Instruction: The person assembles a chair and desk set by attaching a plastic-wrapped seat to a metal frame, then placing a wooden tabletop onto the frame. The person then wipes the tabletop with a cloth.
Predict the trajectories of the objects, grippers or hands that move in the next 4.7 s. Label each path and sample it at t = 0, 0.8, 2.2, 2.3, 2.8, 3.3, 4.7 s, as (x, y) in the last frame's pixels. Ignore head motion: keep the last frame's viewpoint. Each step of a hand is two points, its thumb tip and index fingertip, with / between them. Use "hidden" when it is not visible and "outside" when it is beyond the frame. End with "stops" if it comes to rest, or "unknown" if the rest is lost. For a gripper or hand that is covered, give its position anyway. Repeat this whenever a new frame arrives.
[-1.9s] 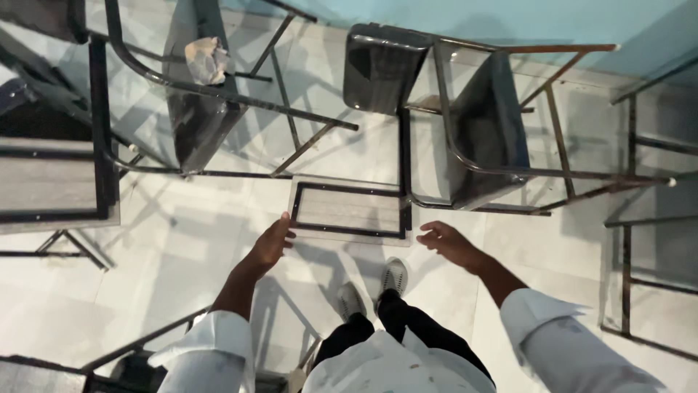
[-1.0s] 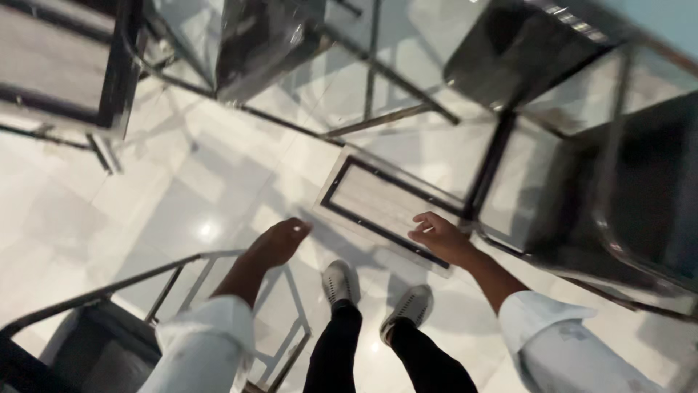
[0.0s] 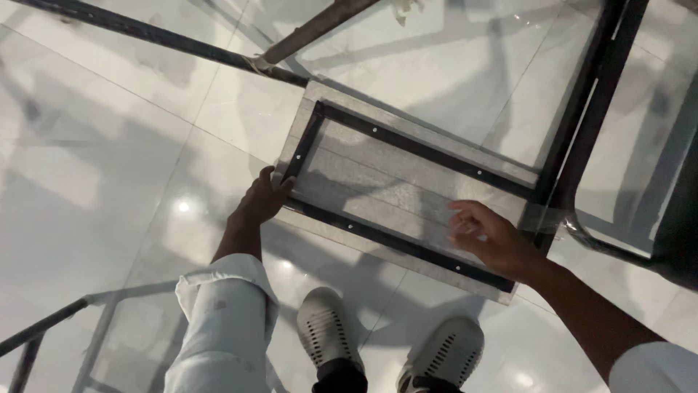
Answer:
black chair with hinged grey desk top: (643, 186) (695, 199) outside outside outside outside outside
left hand: (293, 180)/(268, 167) (310, 194)/(277, 185) (645, 374)/(602, 357) (661, 377)/(620, 346) (629, 350)/(588, 320) (573, 321)/(531, 318) (483, 273)/(464, 250)
right hand: (451, 240)/(451, 210) (451, 267)/(450, 238) (671, 368)/(697, 318) (655, 368)/outside (676, 368)/outside outside (564, 386)/(649, 374)

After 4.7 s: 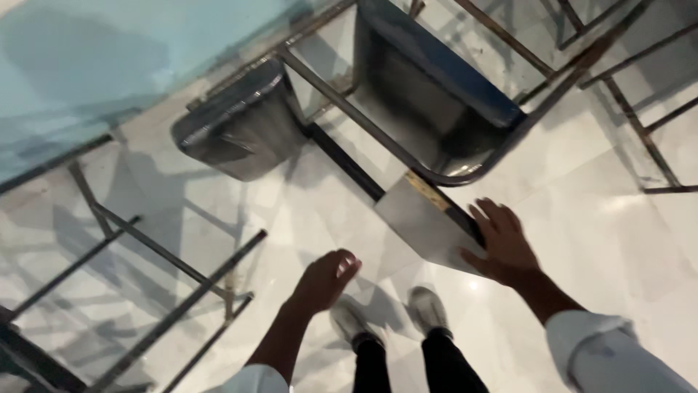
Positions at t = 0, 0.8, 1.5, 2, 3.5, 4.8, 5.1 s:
black chair with hinged grey desk top: (409, 115) (393, 125) (400, 127) (433, 116) (416, 101) (394, 97) (399, 97)
left hand: (359, 267)/(352, 262) (301, 234)/(300, 232) (260, 216)/(242, 201) (234, 190)/(185, 153) (233, 182)/(201, 165) (204, 178)/(169, 164) (206, 182)/(173, 166)
right hand: (460, 252)/(472, 205) (443, 308)/(453, 249) (379, 228)/(408, 206) (394, 209)/(418, 204) (404, 200)/(426, 207) (394, 185)/(415, 204) (401, 187)/(414, 198)

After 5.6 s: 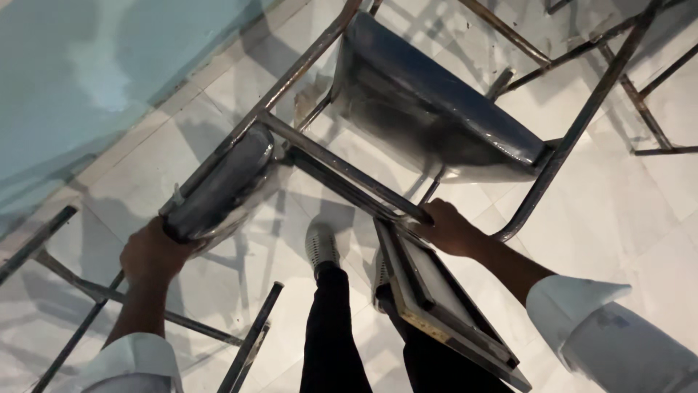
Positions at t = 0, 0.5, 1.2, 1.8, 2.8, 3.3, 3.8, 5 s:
black chair with hinged grey desk top: (409, 131) (403, 125) (407, 120) (422, 110) (427, 125) (432, 154) (419, 166) (410, 90)
left hand: (208, 241)/(169, 225) (203, 239)/(161, 224) (200, 241)/(166, 213) (226, 230)/(183, 203) (199, 229)/(154, 196) (117, 242)/(48, 194) outside outside
right hand: (411, 226)/(426, 227) (424, 325)/(430, 244) (453, 275)/(457, 209) (468, 263)/(462, 218) (501, 231)/(491, 191) (554, 225)/(543, 185) (608, 142)/(582, 133) outside

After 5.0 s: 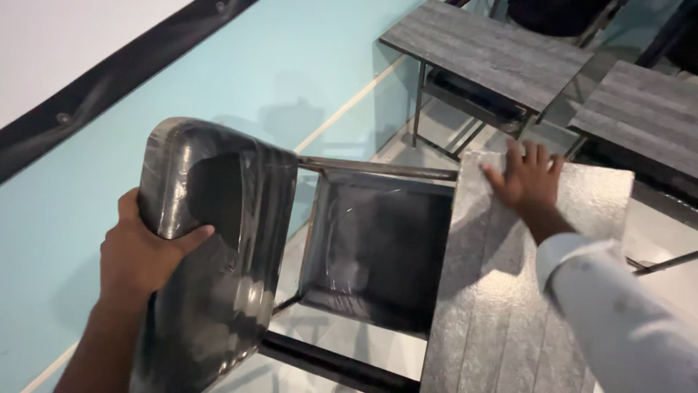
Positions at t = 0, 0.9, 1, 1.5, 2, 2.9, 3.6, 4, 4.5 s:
black chair with hinged grey desk top: (376, 251) (377, 251) (384, 249) (406, 234) (416, 217) (427, 221) (443, 227) (449, 231) (457, 222)
left hand: (209, 235)/(140, 196) (219, 208)/(155, 180) (233, 203)/(172, 176) (261, 198)/(212, 140) (289, 213)/(242, 156) (291, 193)/(259, 129) (313, 162)/(290, 102) (327, 148)/(290, 111) (353, 159)/(343, 122)
right hand: (484, 166)/(511, 137) (481, 224)/(492, 196) (481, 233)/(495, 203) (526, 274)/(567, 245) (551, 291)/(590, 250) (604, 290)/(628, 319) (616, 307)/(642, 337) (619, 312)/(644, 341) (619, 323)/(642, 352)

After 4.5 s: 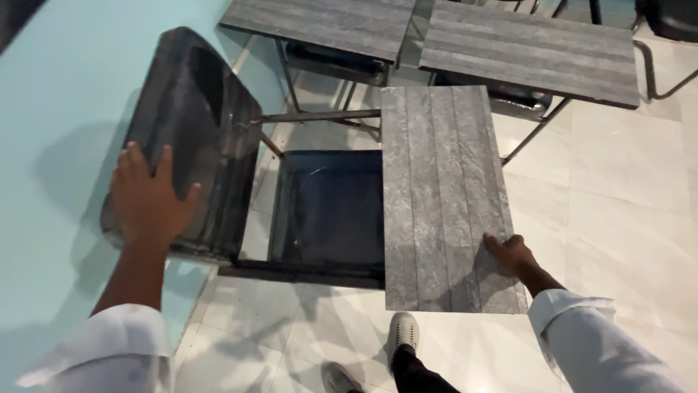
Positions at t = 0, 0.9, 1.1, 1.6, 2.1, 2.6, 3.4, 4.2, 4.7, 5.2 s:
black chair with hinged grey desk top: (333, 207) (339, 205) (320, 211) (274, 211) (281, 207) (269, 203) (246, 218) (257, 227) (261, 217) (258, 215)
left hand: (197, 186)/(165, 150) (226, 205)/(215, 185) (257, 240)/(249, 222) (345, 318)/(325, 290) (349, 318)/(336, 292) (331, 315)/(317, 314) (359, 327)/(326, 304) (380, 322)/(324, 340) (373, 316)/(335, 320) (362, 329)/(323, 323)
right hand: (486, 236)/(508, 250) (482, 259)/(512, 268) (464, 264)/(495, 249) (426, 267)/(425, 251) (456, 259)/(456, 252) (485, 216)/(477, 217) (390, 196)/(388, 190) (367, 187)/(361, 164) (374, 183)/(362, 180) (388, 178)/(384, 168)

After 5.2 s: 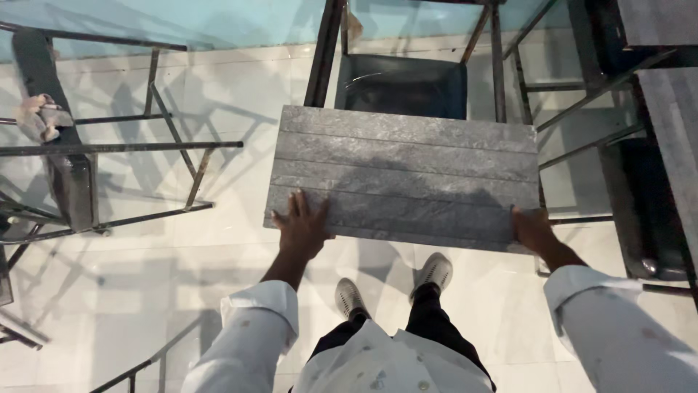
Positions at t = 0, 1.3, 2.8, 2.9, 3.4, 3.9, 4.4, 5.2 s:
black chair with hinged grey desk top: (404, 93) (379, 101) (378, 115) (379, 114) (409, 114) (421, 106) (426, 106) (450, 98)
left hand: (335, 236)/(327, 198) (317, 222)/(280, 201) (433, 204)/(408, 167) (433, 204)/(409, 165) (436, 214)/(421, 165) (433, 213)/(425, 162) (430, 213)/(430, 162) (423, 195)/(441, 146)
right hand: (512, 218)/(524, 209) (441, 211)/(473, 193) (431, 121)/(440, 117) (434, 119)/(443, 117) (458, 127)/(464, 129) (469, 125)/(474, 128) (480, 130)/(482, 135) (497, 130)/(500, 135)

